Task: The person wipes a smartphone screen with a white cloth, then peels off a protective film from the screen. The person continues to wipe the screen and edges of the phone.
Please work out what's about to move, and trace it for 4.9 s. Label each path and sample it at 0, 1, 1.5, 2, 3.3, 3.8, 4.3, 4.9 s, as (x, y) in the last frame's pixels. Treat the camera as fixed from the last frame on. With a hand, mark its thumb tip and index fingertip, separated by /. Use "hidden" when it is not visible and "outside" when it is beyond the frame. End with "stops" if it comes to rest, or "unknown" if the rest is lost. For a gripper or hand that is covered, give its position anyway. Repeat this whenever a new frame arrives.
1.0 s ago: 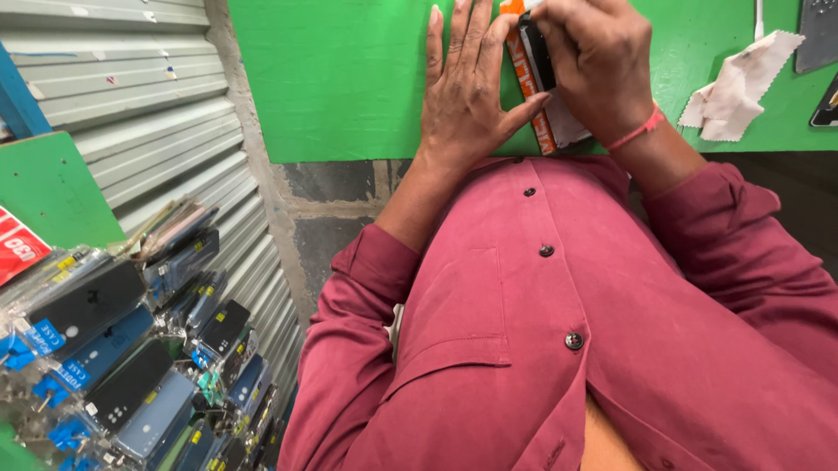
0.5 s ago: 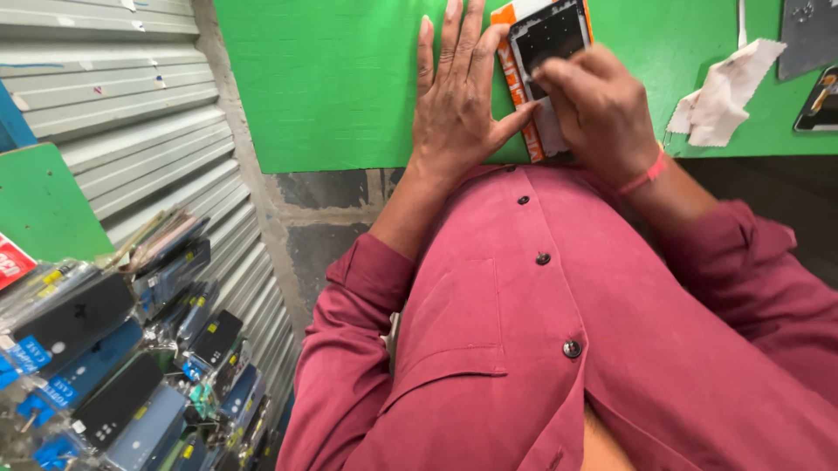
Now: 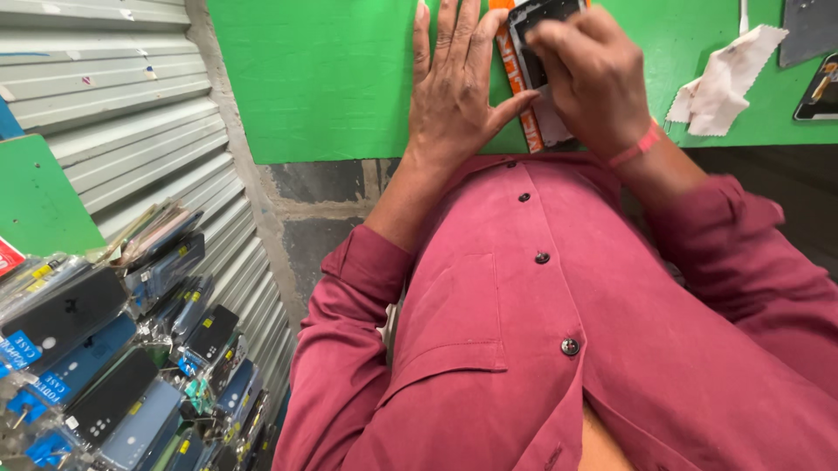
black and gray smartphone: (541, 63) (568, 58) (555, 65) (558, 63) (568, 56) (547, 43) (557, 41) (570, 35)
flat orange and white box: (516, 76) (526, 79) (524, 83) (527, 85) (525, 81) (521, 65) (526, 47) (531, 25)
left hand: (537, 92)/(492, 9) (541, 22)/outside (540, 20)/(513, 8) (551, 27)/(515, 1) (545, 28)/(510, 26) (540, 29)/(512, 23) unknown
right hand: (542, 42)/(534, 40) (561, 77)/(555, 75) (565, 62)/(556, 59) (561, 60)/(559, 57) (565, 81)/(559, 80) (559, 66)/(548, 65) (576, 57)/(576, 49) (568, 61)/(566, 56)

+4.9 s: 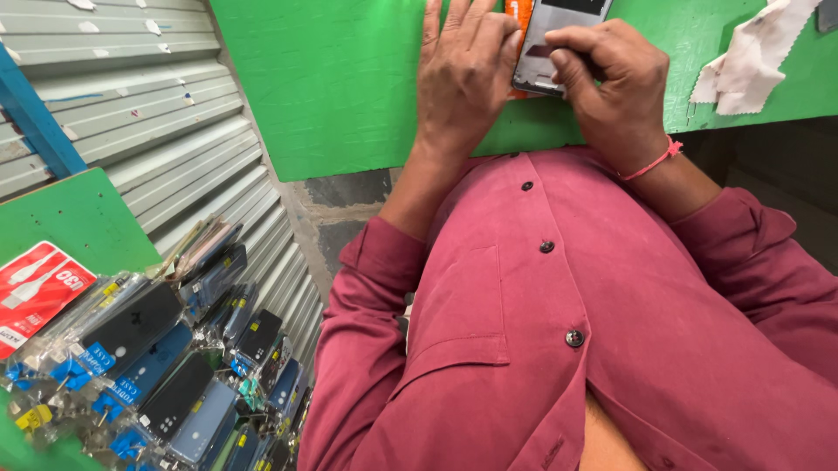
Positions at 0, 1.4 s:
left hand: (513, 47)/(513, 24) (509, 84)/(526, 16)
right hand: (557, 50)/(554, 46) (540, 66)/(530, 61)

